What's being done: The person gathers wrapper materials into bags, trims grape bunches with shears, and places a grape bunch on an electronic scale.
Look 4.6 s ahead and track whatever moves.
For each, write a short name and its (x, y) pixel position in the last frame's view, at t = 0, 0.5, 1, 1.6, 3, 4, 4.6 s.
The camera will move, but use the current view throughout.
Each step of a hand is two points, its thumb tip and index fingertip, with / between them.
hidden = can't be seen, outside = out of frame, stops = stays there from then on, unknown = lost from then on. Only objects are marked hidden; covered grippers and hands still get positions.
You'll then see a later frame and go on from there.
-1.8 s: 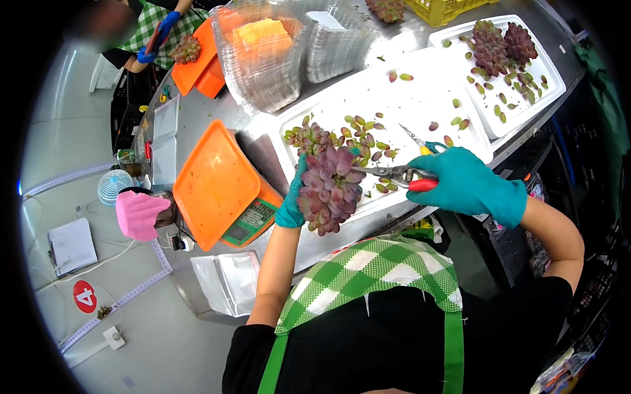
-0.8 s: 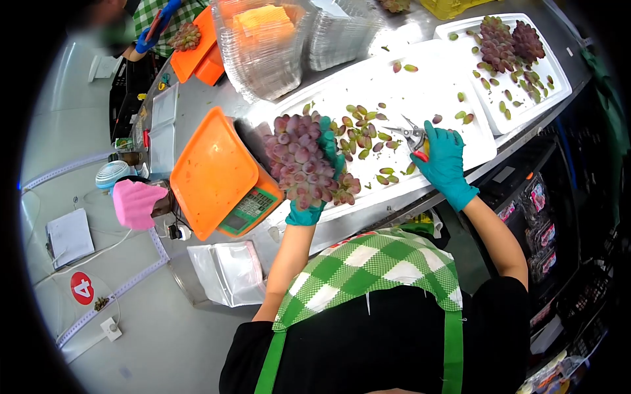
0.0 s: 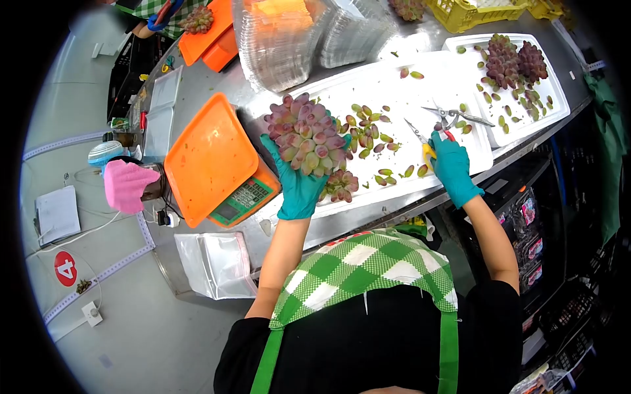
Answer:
large purple grape bunch: (306, 135) (332, 128) (322, 146) (350, 166) (328, 169) hidden (326, 171)
yellow-handled scissors: (425, 143) (380, 153) (307, 199) (376, 192) (443, 236) (441, 217) (439, 217)
left hand: (271, 135)/(301, 110) (292, 123)/(321, 100) (295, 137)/(332, 113) (306, 154)/(345, 132) (275, 165)/(316, 139) unknown
right hand: (432, 156)/(434, 137) (362, 160)/(378, 108) (349, 157)/(373, 114) (380, 147)/(399, 108) (415, 218)/(417, 178) (407, 190)/(401, 155) (405, 187)/(394, 148)

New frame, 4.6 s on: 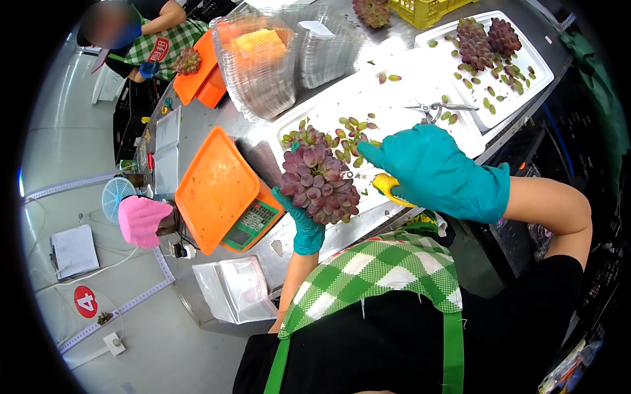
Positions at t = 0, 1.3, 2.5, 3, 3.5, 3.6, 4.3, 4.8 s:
large purple grape bunch: (318, 182) hidden hidden (309, 181) (314, 183) (314, 183) (343, 159) (322, 175)
yellow-handled scissors: (381, 181) (437, 176) (388, 165) (396, 155) (393, 179) (393, 180) (381, 143) (356, 151)
right hand: (385, 179)/(365, 145) (438, 172)/(440, 158) (403, 167)/(368, 140) (399, 164)/(384, 134) (399, 184)/(375, 155) (398, 184)/(375, 157) (368, 148)/(366, 136) (344, 165)/(341, 142)

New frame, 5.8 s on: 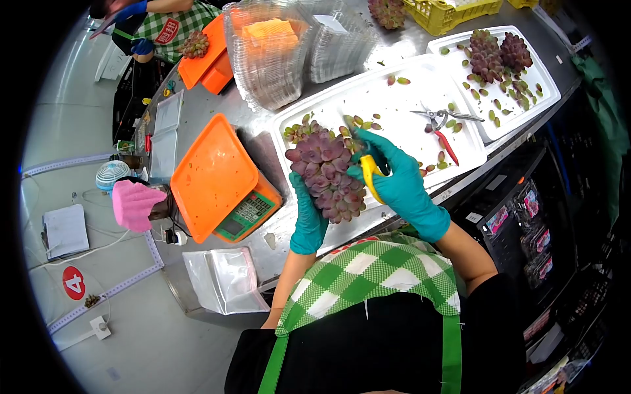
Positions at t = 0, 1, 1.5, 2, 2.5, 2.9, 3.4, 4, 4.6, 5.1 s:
large purple grape bunch: (328, 175) (332, 182) (315, 191) (339, 181) (344, 176) (341, 176) (329, 173) (348, 167) (332, 180) (324, 147)
yellow-handled scissors: (365, 157) (370, 152) (369, 163) (378, 141) (363, 131) (381, 137) (391, 182) (384, 150) (365, 153) (382, 144)
left hand: (292, 173)/(319, 155) (293, 177)/(330, 154) (283, 174)/(324, 152) (304, 172)/(335, 157) (322, 170)/(335, 154) (318, 171)/(333, 152) (306, 177)/(312, 152) (311, 160)/(333, 148) (293, 175)/(325, 155) (287, 143)/(322, 118)
right hand: (356, 171)/(358, 132) (355, 167)/(352, 144) (350, 186)/(348, 145) (364, 154)/(371, 120) (351, 146)/(355, 111) (368, 152)/(367, 117) (389, 197)/(388, 169) (368, 156)/(371, 138) (352, 167)/(352, 143) (365, 157)/(369, 126)

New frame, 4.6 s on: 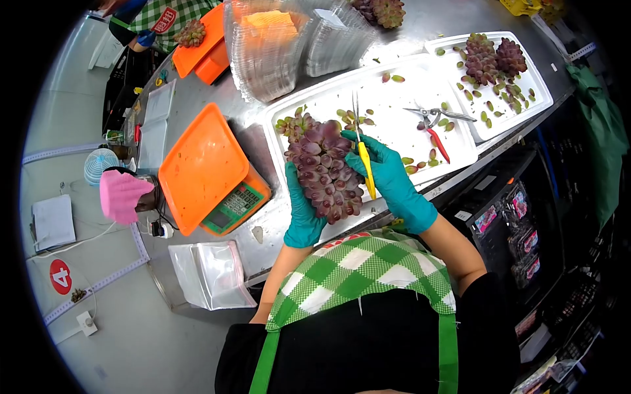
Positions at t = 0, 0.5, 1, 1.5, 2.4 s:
large purple grape bunch: (326, 170) (320, 137) (326, 129) (342, 141) (176, 182)
yellow-handled scissors: (361, 145) (379, 136) (381, 136) (378, 172) (342, 151)
left hand: (287, 165)/(319, 146) (282, 131)/(318, 109) (292, 138)/(298, 111) (328, 168)/(283, 113) (155, 193)/(167, 178)
right hand: (347, 158)/(348, 135) (362, 147)/(366, 118) (363, 148)/(365, 121) (376, 151)/(353, 134) (333, 163)/(332, 145)

